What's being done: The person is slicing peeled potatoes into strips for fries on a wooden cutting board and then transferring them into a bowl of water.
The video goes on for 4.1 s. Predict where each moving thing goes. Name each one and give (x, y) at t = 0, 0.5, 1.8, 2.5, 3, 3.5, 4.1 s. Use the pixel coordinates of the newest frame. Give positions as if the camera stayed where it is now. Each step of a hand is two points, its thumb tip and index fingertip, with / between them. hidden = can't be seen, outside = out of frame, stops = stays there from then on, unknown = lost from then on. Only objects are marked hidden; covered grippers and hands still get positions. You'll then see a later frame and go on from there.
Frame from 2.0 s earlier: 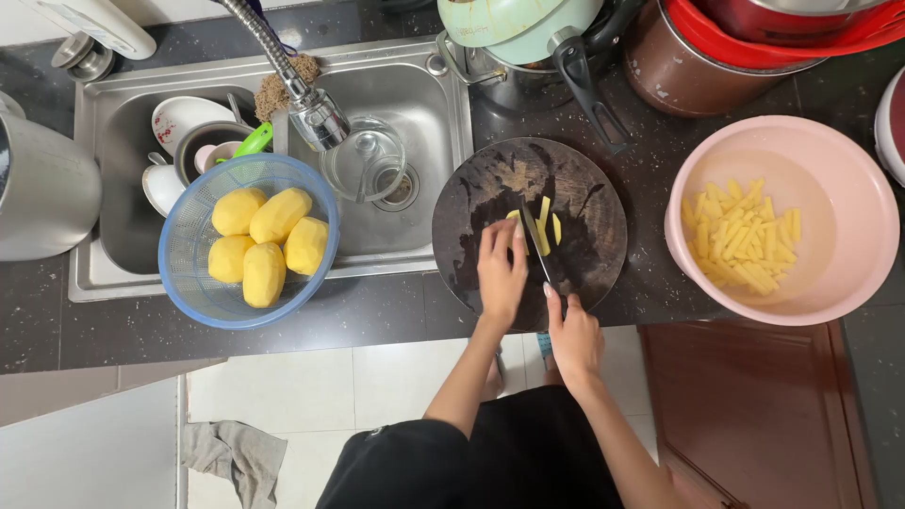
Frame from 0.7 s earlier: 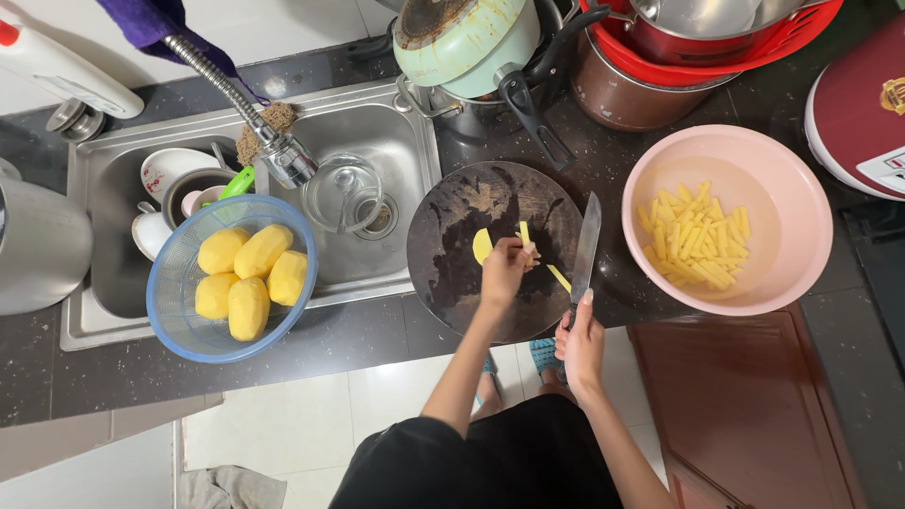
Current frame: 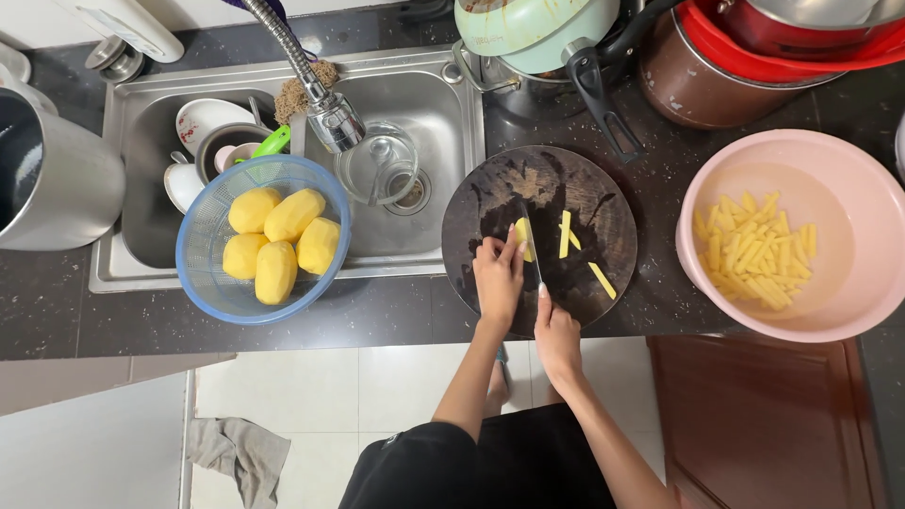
kitchen knife with black handle: (536, 262) (533, 260) (535, 266) (532, 261) (537, 278) (550, 294) (579, 280)
left hand: (522, 248)/(516, 228) (522, 244)/(515, 226) (529, 214)/(518, 197) (527, 219)/(515, 193) (515, 244)/(500, 217) (528, 251)/(509, 222) (529, 250)/(517, 220)
right hand: (542, 290)/(535, 320) (540, 289)/(535, 312) (539, 288)/(536, 324) (536, 286)/(537, 326) (545, 312)/(545, 345) (564, 330)/(570, 368) (592, 306)/(599, 358)

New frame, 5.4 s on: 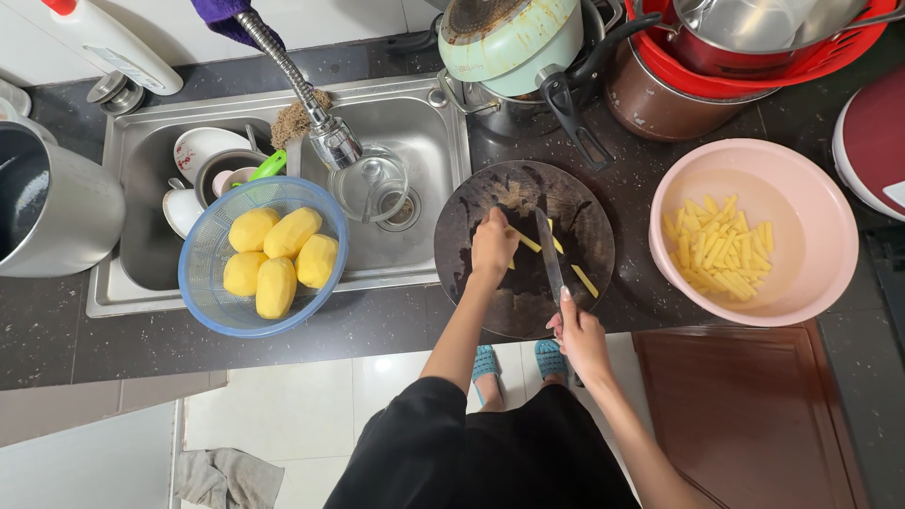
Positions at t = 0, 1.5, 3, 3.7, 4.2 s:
kitchen knife with black handle: (552, 264) (505, 265) (510, 271) (507, 260) (557, 255)
left hand: (509, 231)/(502, 224) (493, 260)/(488, 245) (503, 249)/(504, 229) (453, 248)/(442, 233) (521, 250)/(484, 240)
right hand: (566, 293)/(553, 332) (512, 312)/(512, 271) (514, 315)/(514, 275) (512, 300)/(520, 263) (556, 294)/(572, 258)

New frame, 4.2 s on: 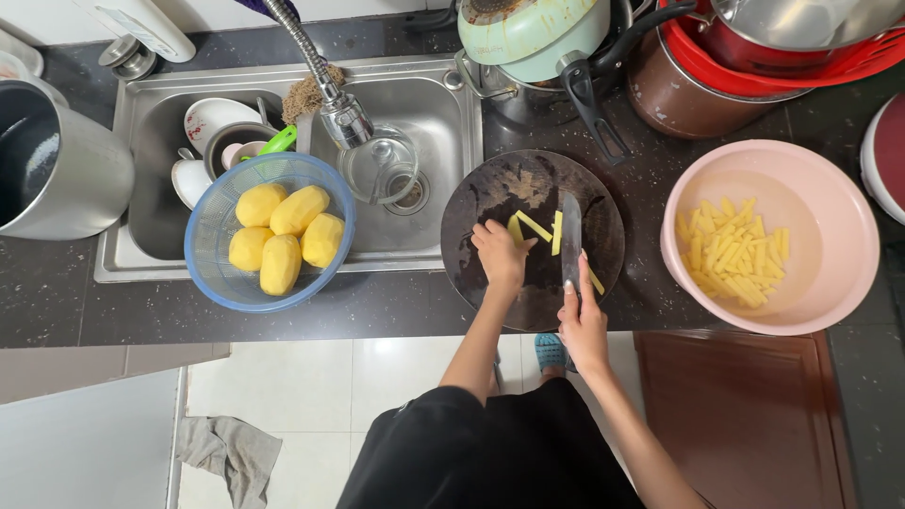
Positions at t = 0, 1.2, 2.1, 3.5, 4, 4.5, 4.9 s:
kitchen knife with black handle: (570, 250) (610, 223) (619, 225) (711, 252) (728, 255) (703, 254) (698, 259)
flat potato slice: (516, 232) (564, 259) (566, 258) hidden hidden hidden hidden
straight potato strip: (557, 232) (557, 232) (557, 232) (557, 232) (538, 230) (519, 247) (544, 236)
thin potato strip: (534, 226) (534, 226) (534, 226) hidden hidden (498, 269) (473, 267)
left hand: (533, 242)/(496, 229) (560, 254)/(556, 249) (563, 240)/(565, 247) (574, 242)/(528, 218) (540, 246)/(521, 223) (493, 211)/(482, 209) (533, 238)/(507, 232)
right hand: (566, 289)/(585, 254) (569, 244)/(589, 247) (580, 241)/(594, 245) (675, 263)/(676, 277) (686, 265)/(688, 278) (666, 260)/(669, 274) (662, 262)/(665, 275)

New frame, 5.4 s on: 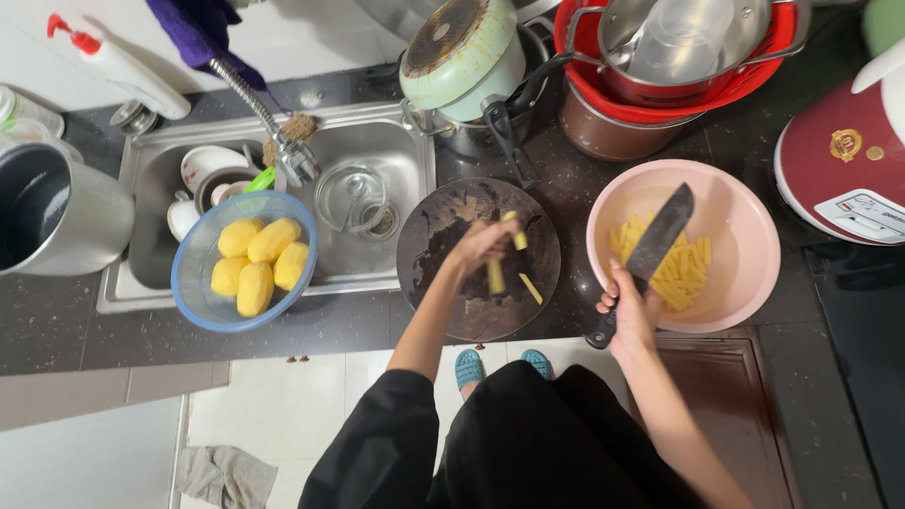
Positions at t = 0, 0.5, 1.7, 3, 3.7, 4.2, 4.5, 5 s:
kitchen knife with black handle: (645, 262) (771, 308) (766, 322) (796, 309) (795, 311) (790, 299) stops
long potato strip: (530, 288) (530, 288) (633, 226) hidden hidden hidden hidden hidden
left hand: (519, 232)/(514, 242) (638, 230)/(626, 235) (638, 238)/(634, 236) (658, 232)/(649, 250) (659, 253)/(655, 242) (674, 263)/(682, 240) (711, 209)/(683, 240) (669, 277)/(670, 261)
right hand: (614, 264)/(620, 279) (735, 298)/(731, 303) (736, 316)/(731, 312) (773, 314)/(763, 326) (772, 313)/(768, 332) (766, 302)/(762, 319) stops

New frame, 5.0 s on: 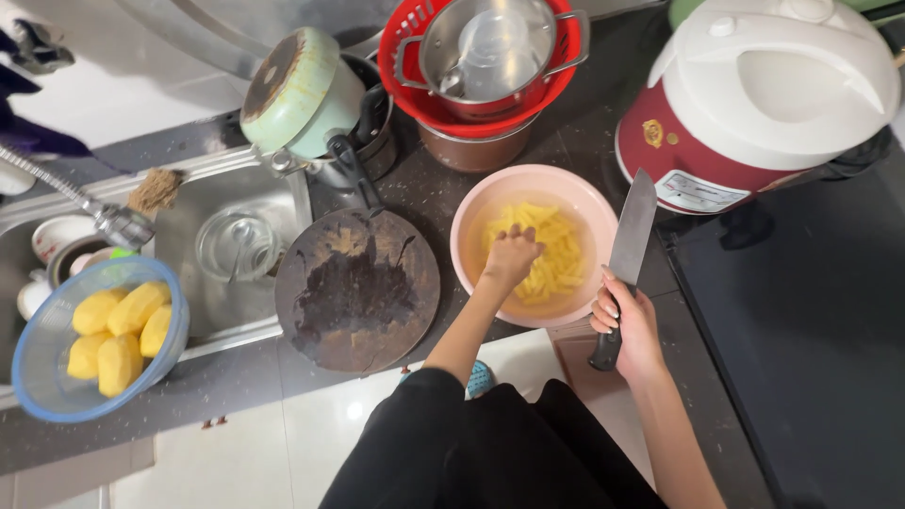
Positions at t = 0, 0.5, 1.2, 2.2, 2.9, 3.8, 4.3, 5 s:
kitchen knife with black handle: (625, 266) (427, 263) (283, 284) (290, 282) (435, 298) (397, 294) stops
long peeled potato: (119, 363) (119, 363) (119, 363) (89, 338) (387, 286) stops
left hand: (546, 265)/(546, 249) (323, 241)/(339, 255) (208, 303)/(191, 300) (84, 333)/(99, 323) (402, 313)/(368, 260) (363, 281)/(358, 278) stops
right hand: (608, 276)/(608, 291) (422, 279)/(428, 298) (280, 293)/(284, 310) (276, 312)/(283, 305) (439, 314)/(427, 326) (404, 316)/(406, 340) stops

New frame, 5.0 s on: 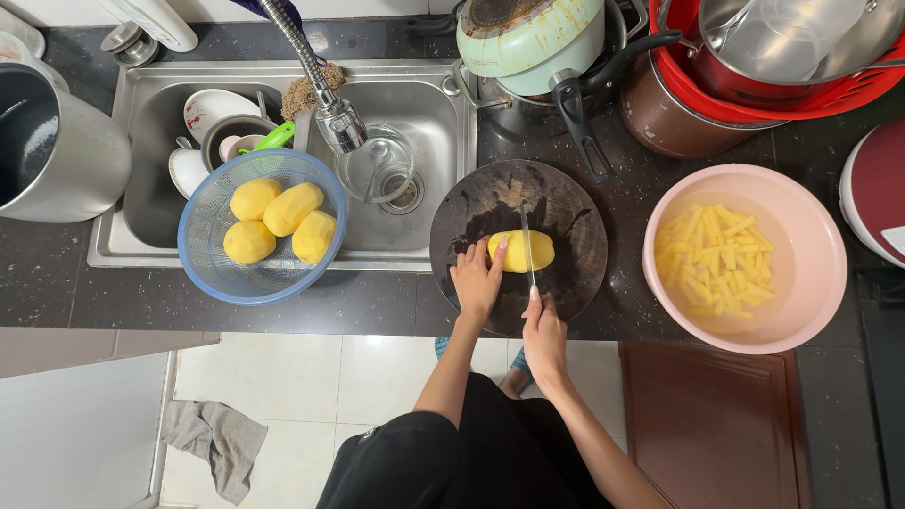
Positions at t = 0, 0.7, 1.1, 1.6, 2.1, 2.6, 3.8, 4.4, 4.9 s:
kitchen knife with black handle: (530, 264) (533, 260) (563, 264) (555, 258) (555, 257) (553, 257) (549, 271) (565, 254) (580, 259)
left hand: (504, 245)/(491, 239) (505, 245)/(488, 235) (547, 246)/(524, 223) (545, 243)/(523, 223) (545, 242)/(522, 224) (544, 242)/(522, 225) (537, 239)/(522, 222) (557, 261)/(513, 223) (524, 285)/(524, 220)
right hand: (535, 292)/(528, 310) (538, 291)/(529, 310) (569, 285)/(556, 301) (561, 284)/(554, 293) (562, 283)/(554, 294) (561, 283)/(554, 296) (555, 293)/(548, 305) (569, 278)/(551, 306) (588, 282)/(568, 315)

